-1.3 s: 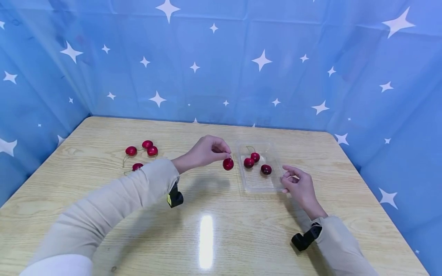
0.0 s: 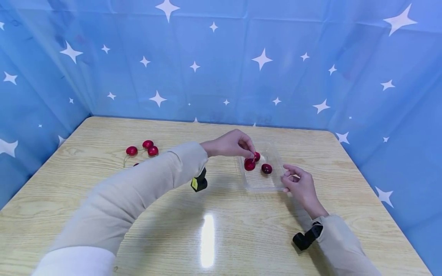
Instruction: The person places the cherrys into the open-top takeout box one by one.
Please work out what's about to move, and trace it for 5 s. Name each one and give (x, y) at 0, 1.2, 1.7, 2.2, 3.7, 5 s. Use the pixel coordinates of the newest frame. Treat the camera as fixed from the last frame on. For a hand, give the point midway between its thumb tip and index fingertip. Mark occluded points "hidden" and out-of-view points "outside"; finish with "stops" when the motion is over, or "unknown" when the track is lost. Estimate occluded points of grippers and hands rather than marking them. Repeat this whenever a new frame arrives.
red cherry: (249, 165) (256, 156) (262, 159) stops
left hand: (259, 156) (265, 149) (270, 151) (273, 153) (258, 142) (212, 164)

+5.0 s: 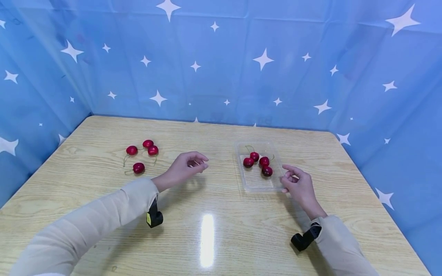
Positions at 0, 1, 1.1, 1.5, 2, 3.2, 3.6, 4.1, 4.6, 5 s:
left hand: (212, 165) (189, 170) (187, 169) (164, 163) (138, 158) (135, 170) (135, 170) (133, 171) stops

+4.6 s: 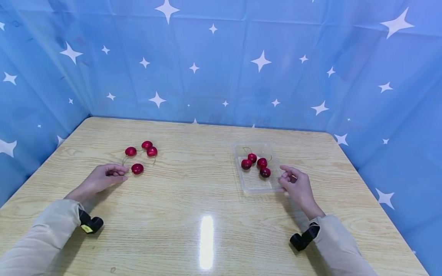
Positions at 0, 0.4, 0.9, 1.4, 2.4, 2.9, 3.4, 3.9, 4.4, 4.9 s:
red cherry: (137, 169) (136, 165) (136, 165) (144, 165) (169, 160) (184, 155) (199, 160) (207, 161) (220, 154) (229, 155)
left hand: (132, 174) (130, 173) (132, 169) (138, 165) (164, 157) (180, 150) (199, 153) (211, 155) (225, 146) (236, 148)

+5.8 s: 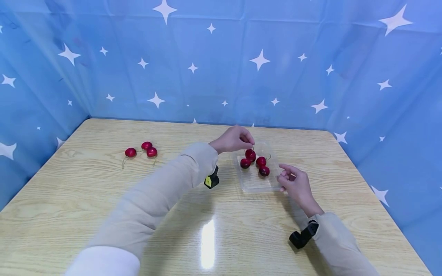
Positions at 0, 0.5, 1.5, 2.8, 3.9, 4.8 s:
red cherry: (250, 154) (251, 160) (254, 168) (246, 174) stops
left hand: (258, 147) (259, 154) (262, 161) (253, 142) (216, 155) (180, 153)

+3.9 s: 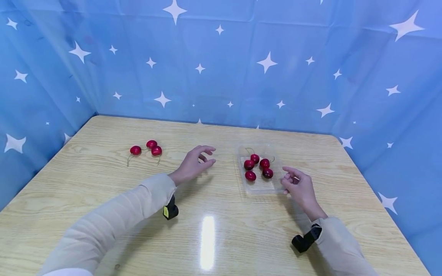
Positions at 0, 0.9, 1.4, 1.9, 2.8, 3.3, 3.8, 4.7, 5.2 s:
red cherry: (157, 151) (157, 151) (157, 151) (157, 151) (157, 151) (157, 151) (159, 153) (168, 153) (184, 155)
left hand: (221, 155) (185, 153) (174, 157) (166, 161) (164, 164) (164, 163) (164, 158) (167, 144) (182, 145)

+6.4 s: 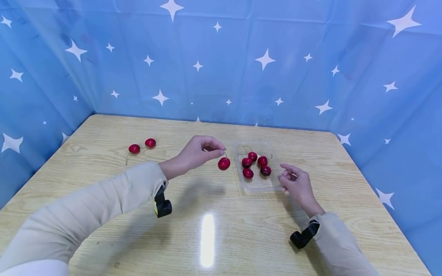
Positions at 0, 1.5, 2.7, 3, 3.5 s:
red cherry: (224, 163) (254, 163) stops
left hand: (229, 152) (266, 155) (266, 154) (268, 155) (267, 151)

